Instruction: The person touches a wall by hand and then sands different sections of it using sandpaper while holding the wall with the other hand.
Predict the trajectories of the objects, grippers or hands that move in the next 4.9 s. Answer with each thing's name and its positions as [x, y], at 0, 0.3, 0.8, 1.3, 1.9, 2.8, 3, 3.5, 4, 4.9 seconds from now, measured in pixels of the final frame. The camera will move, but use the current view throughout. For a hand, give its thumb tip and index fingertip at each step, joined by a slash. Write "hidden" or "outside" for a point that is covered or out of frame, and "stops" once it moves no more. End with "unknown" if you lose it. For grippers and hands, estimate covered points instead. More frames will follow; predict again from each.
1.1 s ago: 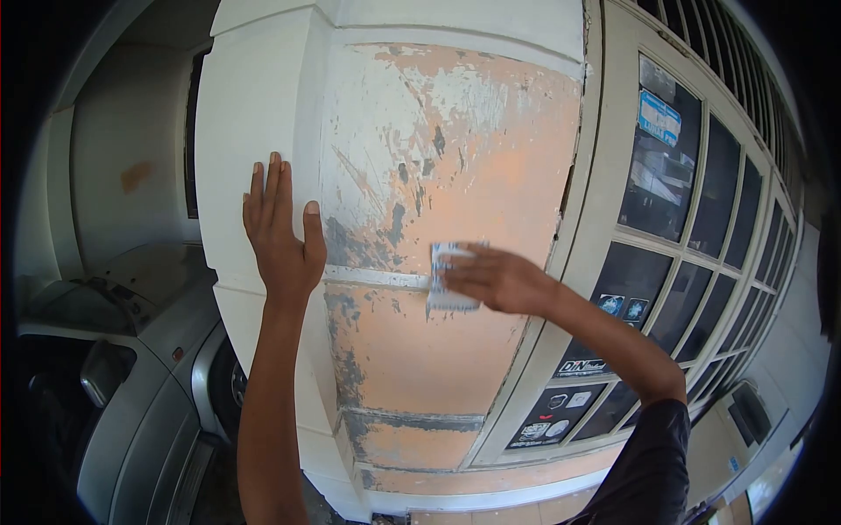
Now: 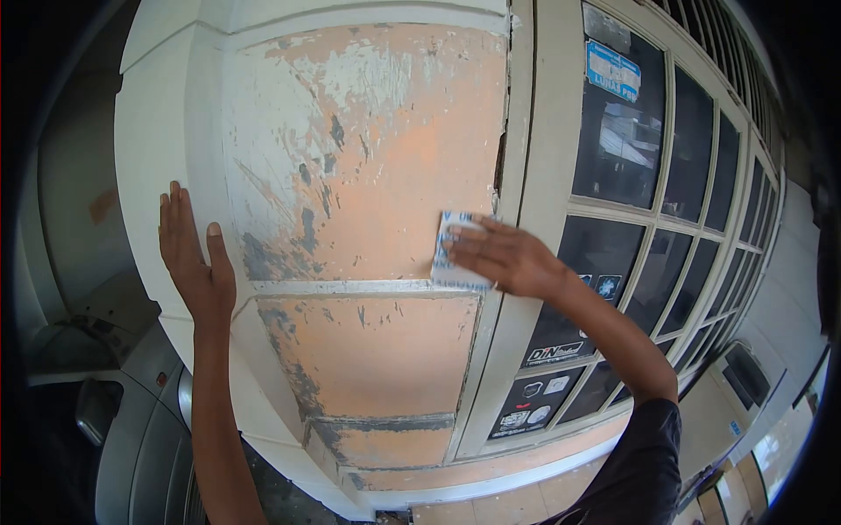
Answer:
white sandpaper with blue print: [463, 251] [479, 140] [468, 107] [469, 95] [467, 40] [352, 28] [303, 173] [249, 110] [239, 55] [294, 112]
right hand: [475, 266]/[452, 256] [495, 173]/[467, 140] [485, 137]/[458, 110] [495, 128]/[458, 98] [487, 73]/[458, 40] [371, 52]/[341, 28] [325, 182]/[291, 176] [274, 125]/[247, 120] [268, 65]/[237, 60] [326, 135]/[290, 118]

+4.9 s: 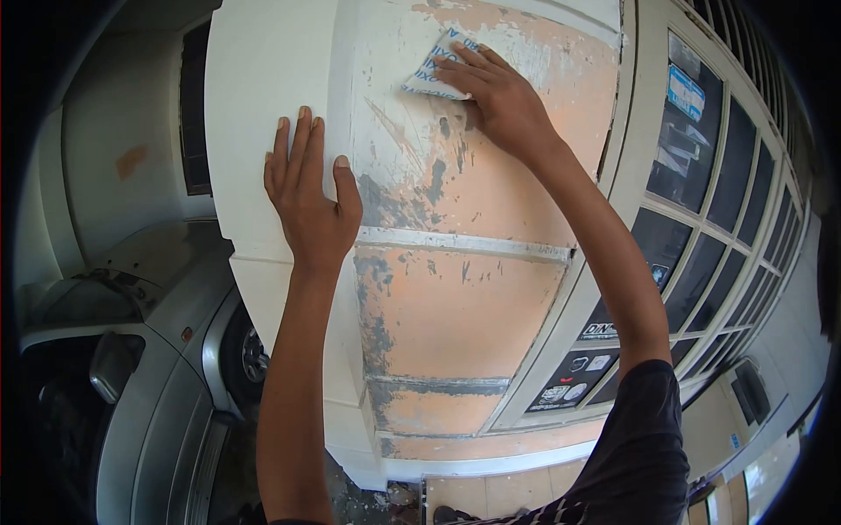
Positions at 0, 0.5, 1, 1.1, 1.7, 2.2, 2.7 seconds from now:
white sandpaper with blue print: [442, 68] [511, 118] [532, 184] [509, 268] [571, 205] [574, 220] [536, 269]
right hand: [467, 96]/[438, 72] [522, 152]/[500, 128] [541, 207]/[522, 185] [523, 274]/[503, 262] [578, 227]/[564, 209] [577, 245]/[568, 221] [547, 278]/[532, 270]

